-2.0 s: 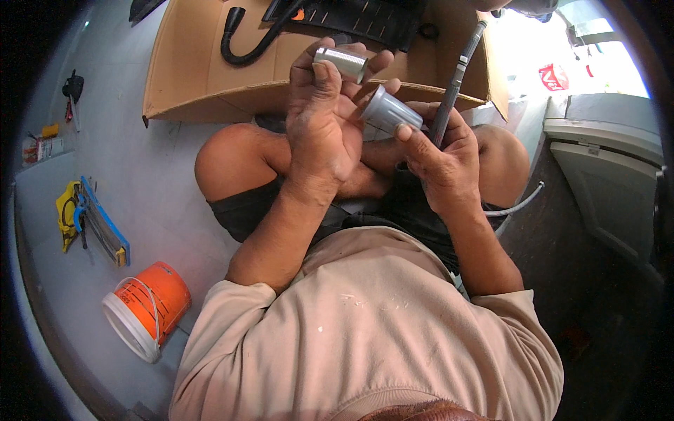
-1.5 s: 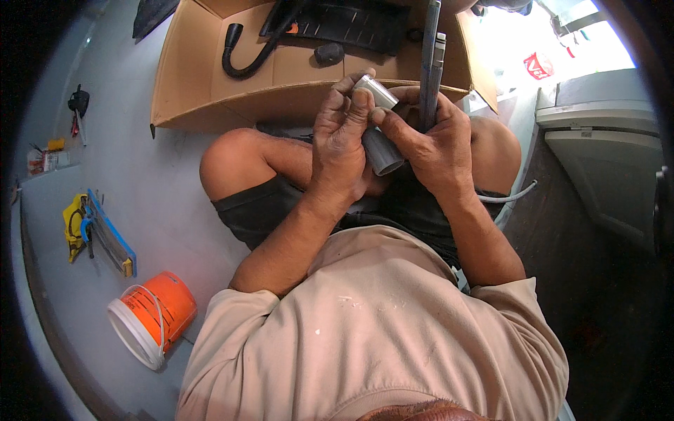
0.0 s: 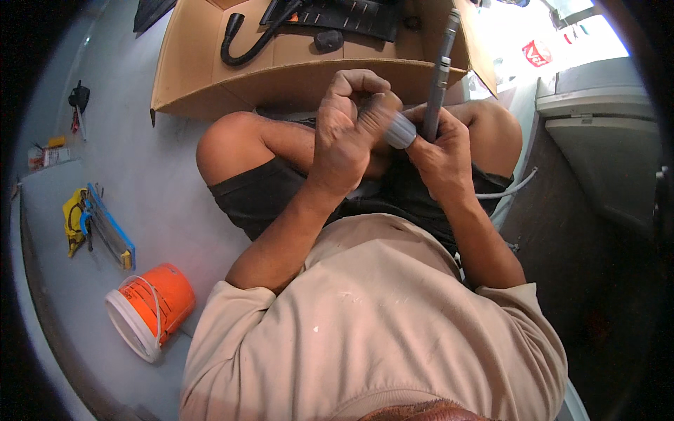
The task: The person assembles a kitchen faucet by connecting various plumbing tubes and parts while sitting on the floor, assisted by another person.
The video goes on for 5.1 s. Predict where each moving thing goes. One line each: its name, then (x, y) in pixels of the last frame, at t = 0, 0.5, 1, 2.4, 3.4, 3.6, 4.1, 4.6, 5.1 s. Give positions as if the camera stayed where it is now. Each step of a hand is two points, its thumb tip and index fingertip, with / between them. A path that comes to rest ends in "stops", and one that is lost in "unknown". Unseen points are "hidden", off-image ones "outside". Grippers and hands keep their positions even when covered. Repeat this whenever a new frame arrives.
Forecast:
threaded metal tube: hidden hidden hidden (389, 158) (431, 125) (396, 122) (377, 115) (374, 120) (378, 127)
gray plastic mounting nut: (395, 128) (428, 127) (418, 124) (350, 167) (351, 164) (353, 136) (342, 120) (338, 122) (336, 127)
gray braided supply hoses: (433, 114) (449, 87) (442, 85) (434, 134) (451, 136) (431, 118) (409, 106) (411, 113) (407, 121)
left hand: (385, 99)/(379, 89) (468, 159)/(397, 72) (460, 157)/(388, 70) (384, 188)/(381, 143) (370, 173)/(365, 133) (354, 146)/(363, 118) (344, 120)/(356, 108) (353, 133)/(355, 112) (350, 131)/(354, 114)
right hand: (396, 132)/(402, 122) (435, 147)/(404, 108) (436, 148)/(406, 106) (412, 154)/(407, 152) (449, 105)/(419, 101) (410, 116)/(409, 112) (380, 120)/(381, 109) (376, 130)/(383, 110) (375, 140)/(377, 117)

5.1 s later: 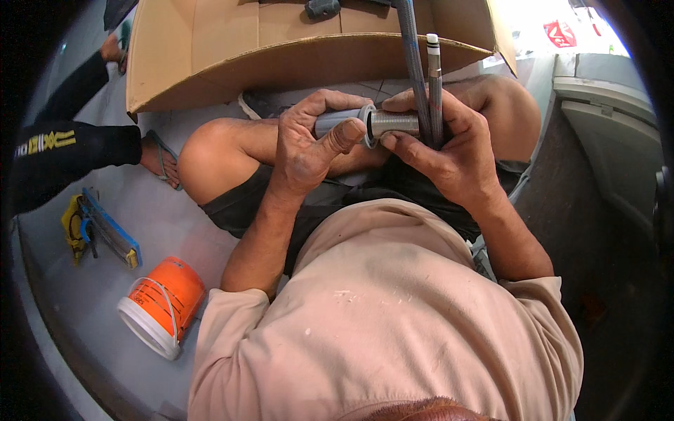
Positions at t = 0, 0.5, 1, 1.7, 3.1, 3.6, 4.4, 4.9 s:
threaded metal tube: (395, 124) (390, 126) (384, 140) (365, 122) (312, 95) (266, 85) (336, 66) (352, 68)
gray plastic mounting nut: (343, 124) (348, 130) (360, 171) (361, 160) (330, 128) (290, 115) (389, 90) (396, 85)
gray braided supply hoses: (430, 118) (425, 117) (417, 119) (436, 131) (403, 134) (371, 135) (404, 164) (404, 164)
left hand: (362, 132)/(363, 104) (362, 133)/(365, 110) (364, 152)/(378, 134) (350, 114)/(378, 118) (276, 85)/(325, 78) (233, 82)/(278, 63) (314, 72)/(327, 43) (332, 81)/(334, 42)
right hand: (391, 140)/(392, 111) (391, 144)/(394, 110) (384, 154)/(381, 124) (423, 89)/(399, 87) (390, 136)/(387, 84) (377, 141)/(376, 118) (394, 112)/(398, 74) (408, 101)/(402, 71)

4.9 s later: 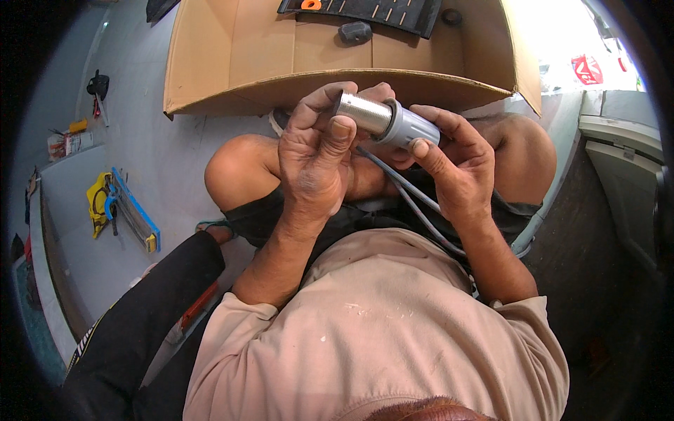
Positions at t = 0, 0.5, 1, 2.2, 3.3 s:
threaded metal tube: (364, 113) (364, 121) (363, 121) (374, 147) (340, 193)
gray plastic mounting nut: (408, 128) (413, 129) (408, 131) (421, 158) (383, 200)
left hand: (342, 127)/(352, 83) (369, 137)/(357, 95) (369, 135)/(359, 98) (377, 157)/(370, 120) (348, 193)/(333, 170)
right hand: (415, 146)/(416, 113) (423, 144)/(420, 112) (424, 137)/(410, 119) (426, 166)/(415, 140) (376, 217)/(366, 179)

